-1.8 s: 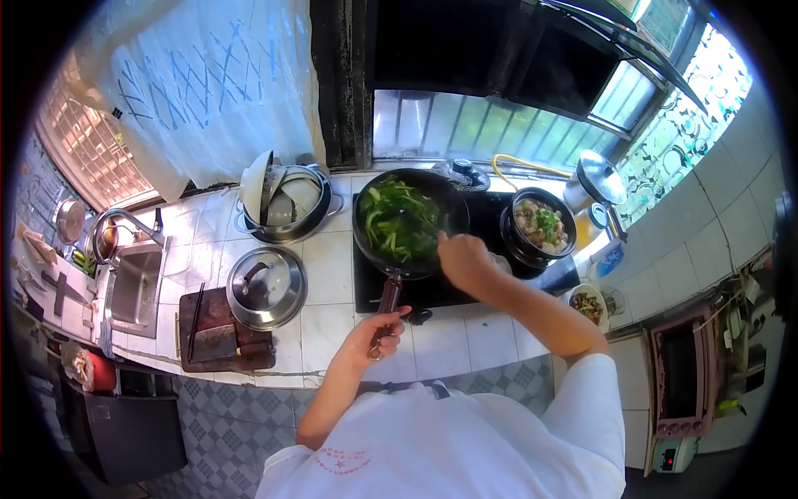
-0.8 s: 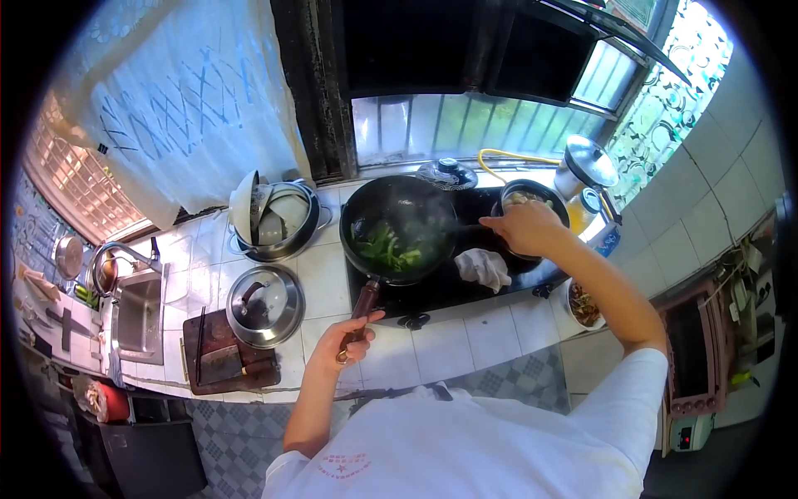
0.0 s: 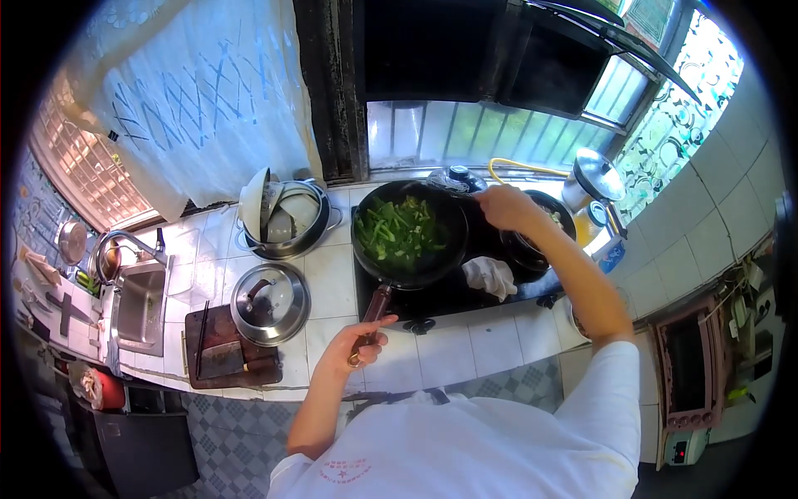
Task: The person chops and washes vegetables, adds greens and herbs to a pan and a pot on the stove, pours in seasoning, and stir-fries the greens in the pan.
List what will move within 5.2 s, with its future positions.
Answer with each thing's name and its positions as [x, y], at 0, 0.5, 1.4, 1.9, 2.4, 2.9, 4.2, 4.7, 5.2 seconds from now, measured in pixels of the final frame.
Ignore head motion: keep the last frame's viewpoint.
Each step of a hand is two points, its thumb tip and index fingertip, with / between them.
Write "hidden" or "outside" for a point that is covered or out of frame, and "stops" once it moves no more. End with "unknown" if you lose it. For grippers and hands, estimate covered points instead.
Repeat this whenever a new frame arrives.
dark long-handled spatula: [451, 192] [447, 230] [444, 260] [450, 284] [450, 284] [450, 284] [350, 293] [341, 284] [342, 280]
blue and white salt pouch: [612, 256] [612, 256] [612, 256] [612, 256] [611, 254] [611, 249] [459, 240] [452, 207] [481, 213]
left hand: [374, 324]/[391, 318] [379, 324]/[395, 317] [386, 323]/[403, 316] [368, 342]/[389, 339] [487, 347]/[495, 339] [479, 343]/[488, 334] [361, 351]/[378, 342] [349, 346]/[367, 336] [349, 339]/[367, 329]
right hand: [485, 205]/[478, 200] [475, 224]/[459, 227] [453, 277]/[451, 267] [544, 283]/[531, 297] [602, 266]/[605, 275] [606, 254]/[601, 264] [458, 224]/[473, 221] [449, 197]/[464, 200] [484, 196]/[495, 200]

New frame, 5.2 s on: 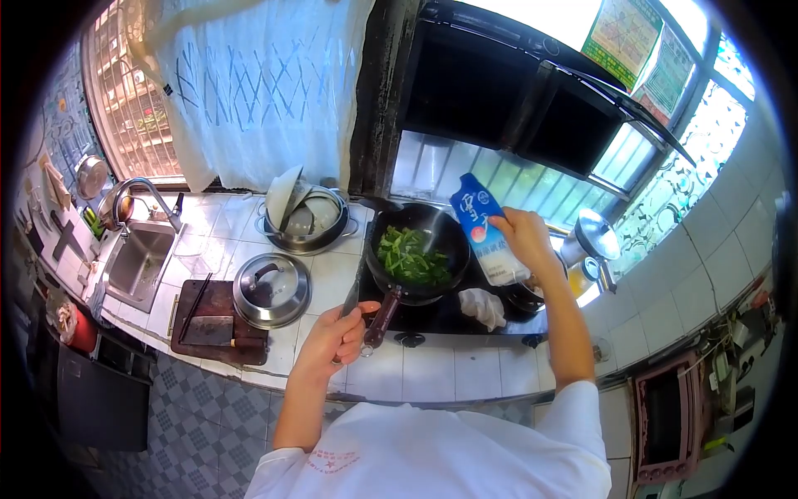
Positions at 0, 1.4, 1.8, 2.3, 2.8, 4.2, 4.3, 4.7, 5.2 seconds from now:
dark long-handled spatula: [362, 262] [463, 294] [468, 293] [466, 291] [466, 291] [466, 291] [466, 291] [460, 261] [465, 265]
blue and white salt pouch: [487, 233] [597, 294] [593, 291] [593, 291] [598, 289] [595, 305] stops
left hand: [358, 310]/[374, 307] [470, 297]/[478, 297] [470, 308]/[481, 310] [362, 341]/[380, 341] [465, 359]/[473, 362] [417, 352]/[433, 347] [367, 344]/[393, 340] [396, 311]/[401, 314] [417, 316]/[410, 321]
right hand: [493, 216]/[501, 223] [592, 314]/[589, 316] [531, 301]/[524, 301] [527, 285]/[531, 290] [595, 300]/[594, 302] [515, 321]/[506, 306] [481, 313]/[482, 294] [482, 287]/[477, 270] [491, 290]/[485, 274]

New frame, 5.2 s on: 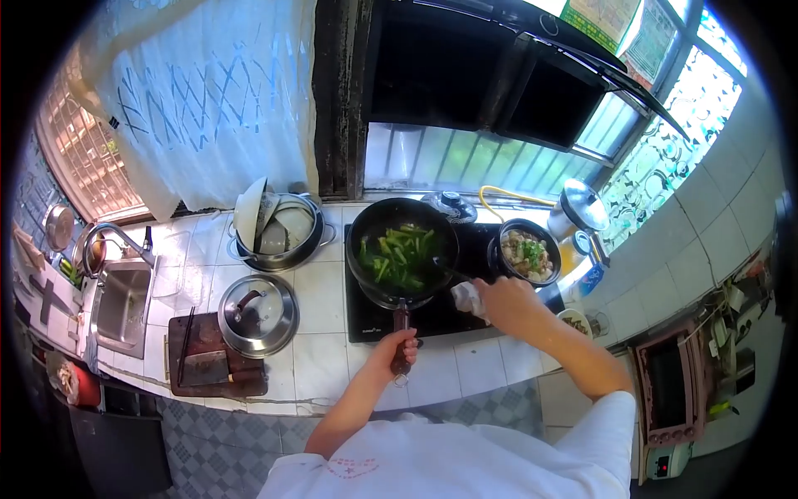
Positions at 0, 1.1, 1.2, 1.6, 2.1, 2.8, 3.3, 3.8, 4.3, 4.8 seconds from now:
dark long-handled spatula: [459, 276] [463, 242] [473, 241] [449, 244] [446, 260] [448, 260] [463, 235] [455, 263] [451, 252] [468, 256]
chopped leafy greens: [399, 254] [409, 262] [409, 263] [396, 252] [394, 271] [401, 253] [396, 254] [400, 269] [400, 260] [390, 262]
left hand: [413, 330]/[407, 336] [391, 337]/[395, 338] [390, 337]/[395, 339] [405, 340]/[406, 341] [393, 339]/[396, 340] [392, 339]/[399, 339] [392, 342]/[393, 338] [380, 345]/[379, 338] [407, 349]/[400, 345] [408, 354]/[400, 340]
right hand: [490, 300]/[481, 281] [501, 240]/[484, 238] [513, 235]/[499, 236] [480, 264]/[468, 250] [473, 260]/[453, 256] [473, 284]/[474, 281] [479, 261]/[474, 249] [488, 261]/[472, 257] [474, 270]/[469, 264] [498, 251]/[495, 256]

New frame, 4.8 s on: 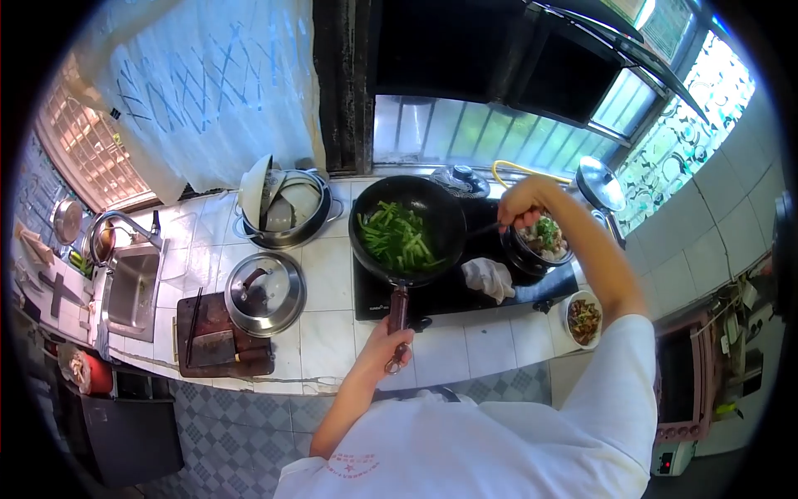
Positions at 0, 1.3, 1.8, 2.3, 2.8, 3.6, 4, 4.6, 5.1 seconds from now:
dark long-handled spatula: [478, 232] [438, 226] [476, 235] [442, 238] [451, 236] [460, 234] [425, 200] [481, 222] [447, 213]
chopped leafy greens: [398, 237] [403, 242] [414, 236] [401, 220] [394, 225] [394, 236] [396, 237] [413, 233] [404, 233]
left hand: [412, 334]/[404, 319] [395, 332]/[392, 320] [396, 331]/[389, 302] [394, 329]/[388, 301] [393, 331]/[388, 299] [371, 323]/[373, 295] [365, 320]/[369, 294] [376, 324]/[378, 297] [392, 329]/[389, 302]
right hand: [509, 227]/[506, 232] [453, 219]/[447, 220] [510, 235]/[511, 232] [467, 260]/[465, 253] [468, 249]/[466, 245] [503, 263]/[492, 246] [441, 190]/[446, 194] [506, 213]/[511, 214] [467, 232]/[463, 225]

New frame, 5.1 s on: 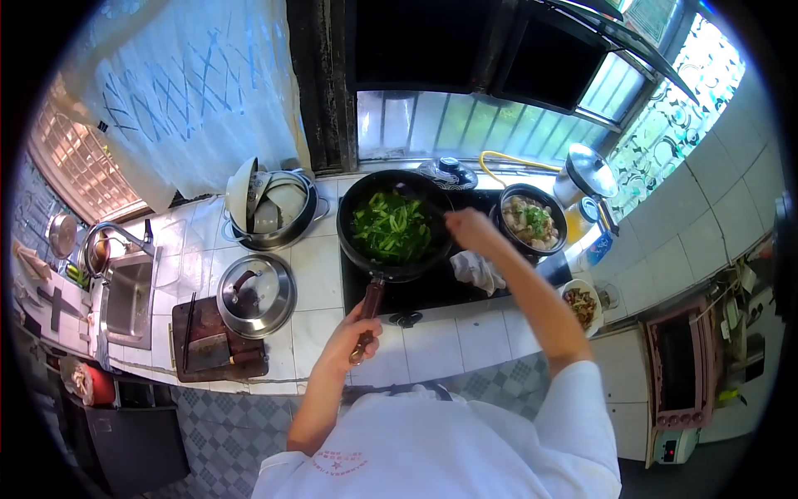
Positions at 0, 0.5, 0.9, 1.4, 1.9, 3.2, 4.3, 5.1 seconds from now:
dark long-handled spatula: [430, 206] [440, 238] [417, 261] [405, 277] stops
left hand: [377, 325]/[374, 298] [388, 323]/[380, 296] [383, 320]/[383, 304] [373, 365]/[384, 367] [435, 406]/[434, 409] [526, 314]/[525, 302] [542, 286]/[541, 275] [543, 292]/[542, 280]
right hand: [451, 224]/[447, 217] [468, 263]/[465, 253] [425, 290]/[434, 268] [483, 357]/[482, 361] [524, 386]/[511, 396] [581, 259]/[580, 248] [544, 220]/[540, 216] [551, 203]/[549, 196]

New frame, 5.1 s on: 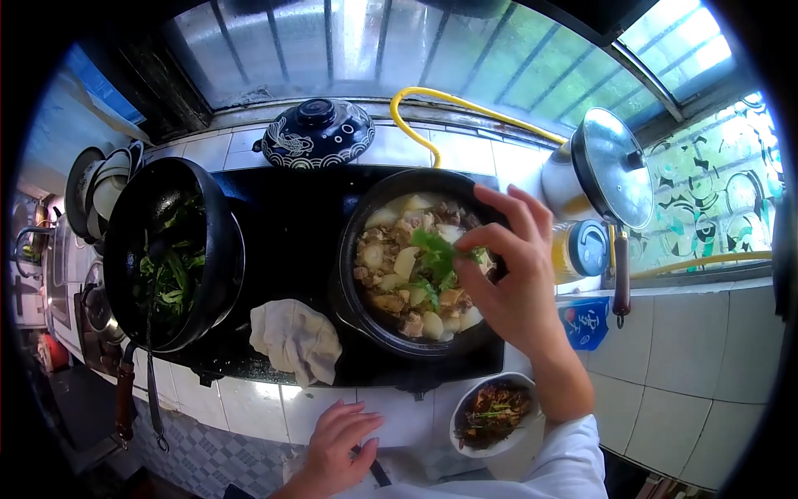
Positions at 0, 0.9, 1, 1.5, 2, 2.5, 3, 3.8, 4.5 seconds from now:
dark long-handled spatula: [150, 352] [150, 352] [150, 352] [150, 352] [161, 357] [116, 329] [132, 378] [178, 324] [115, 353]
chopped leafy greens: [171, 272] [171, 272] [171, 272] [171, 272] [171, 272] [150, 274] [145, 272] [173, 226] [132, 254]
left hand: [376, 442]/[382, 423] [358, 469]/[362, 460] [354, 493]/[357, 482] [116, 463]/[77, 440] [110, 410]/[133, 401] [124, 409]/[135, 408] [121, 409]/[131, 407] [117, 415]/[128, 403] [111, 410]/[123, 400]
right hand: [472, 263]/[469, 245] [665, 402]/[684, 377] outside/[653, 492] [218, 495]/[190, 475] [142, 415]/[169, 387] [99, 376]/[108, 366] [129, 442]/[140, 432] [171, 370]/[163, 338] [126, 438]/[130, 424]

